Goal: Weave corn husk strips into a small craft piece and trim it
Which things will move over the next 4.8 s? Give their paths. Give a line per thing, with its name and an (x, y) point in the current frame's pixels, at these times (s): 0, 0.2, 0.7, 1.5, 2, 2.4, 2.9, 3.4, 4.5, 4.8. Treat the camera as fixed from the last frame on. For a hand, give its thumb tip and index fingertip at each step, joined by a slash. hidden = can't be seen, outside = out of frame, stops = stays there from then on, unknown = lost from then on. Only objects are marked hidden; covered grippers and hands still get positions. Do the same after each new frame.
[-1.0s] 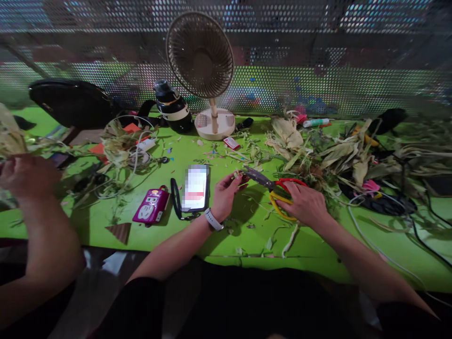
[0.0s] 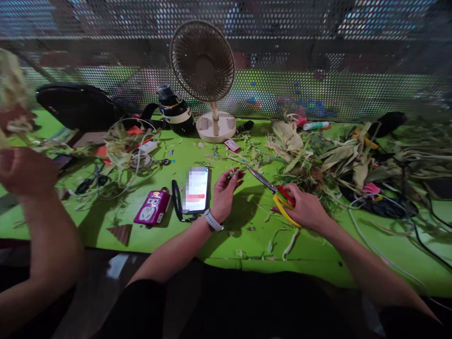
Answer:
right hand: (274, 204)/(282, 193) (274, 203)/(282, 193) (274, 203)/(283, 193) (276, 203)/(284, 195) (276, 203)/(285, 195) (276, 204)/(285, 195) (277, 203)/(285, 195) (276, 205)/(284, 194) (278, 206)/(284, 198) (281, 197)/(286, 194)

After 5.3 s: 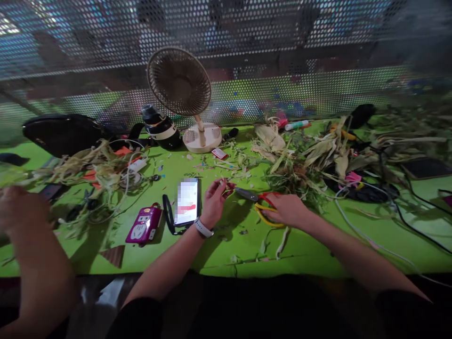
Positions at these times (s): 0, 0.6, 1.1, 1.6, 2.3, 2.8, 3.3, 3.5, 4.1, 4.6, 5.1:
scissors with red and yellow handles: (261, 202) (271, 203) (268, 202) (265, 200) (273, 202) stops
small woven corn husk piece: (226, 184) (253, 195) (232, 156) hidden hidden hidden hidden hidden hidden hidden hidden
tangle of thin green husk strips: (291, 177) (291, 177) (291, 177) (291, 177) (284, 171) (287, 167) (290, 169) (289, 169) (289, 170) (286, 174) (284, 176)
left hand: (226, 183)/(225, 182) (256, 201)/(256, 198) (239, 160)/(235, 160) (242, 133)/(236, 128) (269, 176)/(271, 175) (272, 168)/(274, 161) (285, 163)/(280, 166) (278, 163)/(275, 161) (282, 164)/(274, 166) (237, 124)/(235, 140) (256, 146)/(254, 155)
right hand: (263, 209)/(266, 199) (261, 208)/(264, 213) (275, 205)/(278, 208) (272, 209)/(272, 205) (297, 175)/(295, 171) (297, 168)/(296, 162) (298, 167)/(298, 164) (298, 165)/(298, 164) (300, 164)/(298, 164) (303, 171)/(301, 172) (287, 178)/(283, 166)

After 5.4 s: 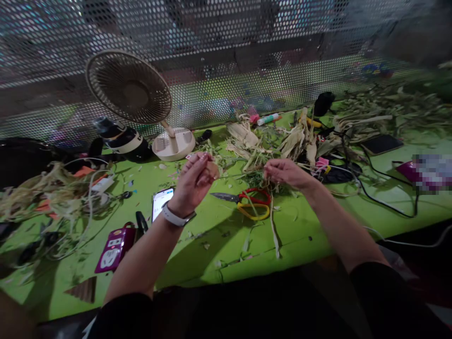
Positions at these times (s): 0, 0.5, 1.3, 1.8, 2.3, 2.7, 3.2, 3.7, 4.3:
tangle of thin green husk strips: (259, 176) (259, 176) (259, 176) (259, 176) (277, 175) (278, 177) (275, 180) (270, 178) (269, 176)
bunch of pale dried corn husks: (244, 137) (244, 137) (237, 120) (246, 130) stops
wide pale green corn husk leaf: hidden hidden hidden hidden hidden hidden hidden (245, 151) (238, 122)
left hand: (210, 160)/(212, 165) (217, 170)/(212, 165) (241, 133)/(241, 132) (241, 130)/(232, 127) (268, 192)/(271, 176) (272, 200)/(274, 185) (279, 203)/(276, 187) (278, 207)/(277, 188) (268, 180)/(260, 178)
right hand: (264, 171)/(265, 181) (267, 185)/(271, 190) (263, 171)/(260, 174) (257, 176)/(256, 178) (286, 154)/(279, 150) (289, 157)/(280, 152) (260, 153)/(255, 153) (234, 142)/(234, 141) (240, 123)/(245, 125)

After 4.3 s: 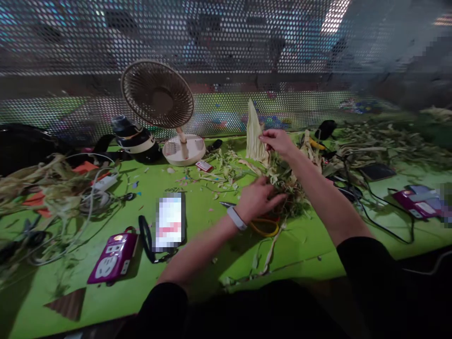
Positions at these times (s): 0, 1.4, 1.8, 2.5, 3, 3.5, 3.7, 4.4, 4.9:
tangle of thin green husk strips: (285, 191) (276, 203) stops
wide pale green corn husk leaf: (255, 137) (245, 165) (247, 164) (249, 169) (248, 168) (246, 169) (246, 170) (246, 173) (243, 170)
left hand: (283, 194)/(272, 191) (243, 166)/(238, 167) (242, 171)/(240, 170) (250, 178)/(248, 176) (251, 177)/(247, 177) (249, 173)/(245, 176) (250, 176)/(245, 178) (246, 175)/(243, 175) (244, 170)/(236, 170)
right hand: (257, 138)/(261, 140) (249, 169)/(254, 170) (253, 167)/(255, 167) (254, 177)/(251, 178) (253, 175)/(250, 176) (252, 177)/(247, 178) (252, 179)/(248, 179) (255, 177)/(251, 180) (258, 170)/(256, 171)

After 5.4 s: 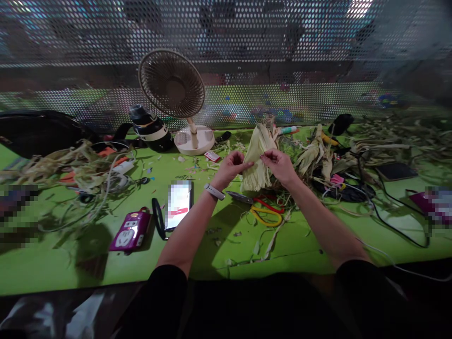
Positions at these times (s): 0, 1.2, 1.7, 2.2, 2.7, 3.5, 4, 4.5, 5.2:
wide pale green corn husk leaf: (256, 160) (258, 158) (259, 155) (287, 139) (251, 162) (251, 167) (252, 161) (254, 161) (261, 152)
left hand: (255, 164)/(242, 163) (249, 152)/(242, 157) (256, 160)/(246, 167) (194, 133)/(201, 142) (257, 168)/(252, 166) (255, 162)/(248, 167) (246, 158)/(241, 158) (254, 164)/(251, 167) (254, 160)/(245, 163)
right hand: (259, 158)/(263, 159) (255, 162)/(258, 160) (256, 161)/(259, 161) (277, 143)/(281, 150) (254, 159)/(255, 165) (252, 167)/(253, 167) (255, 163)/(259, 163) (256, 162)/(261, 163) (258, 157)/(264, 163)

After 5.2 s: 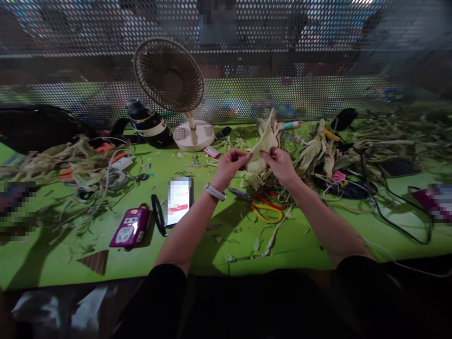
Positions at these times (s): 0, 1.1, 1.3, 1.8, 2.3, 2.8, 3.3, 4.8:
wide pale green corn husk leaf: (262, 148) (250, 160) (253, 159) stops
left hand: (255, 156)/(246, 159) (240, 145)/(236, 152) (245, 149)/(242, 157) (256, 165)/(253, 165) (254, 164)/(252, 165) (254, 164)/(250, 167) (255, 165)/(252, 168) (252, 165)/(246, 162)
right hand: (258, 153)/(265, 159) (249, 164)/(260, 168) (251, 161)/(259, 165) (255, 156)/(260, 162) (253, 163)/(257, 163) (255, 162)/(258, 162) (255, 164)/(257, 164) (260, 162)/(259, 166)

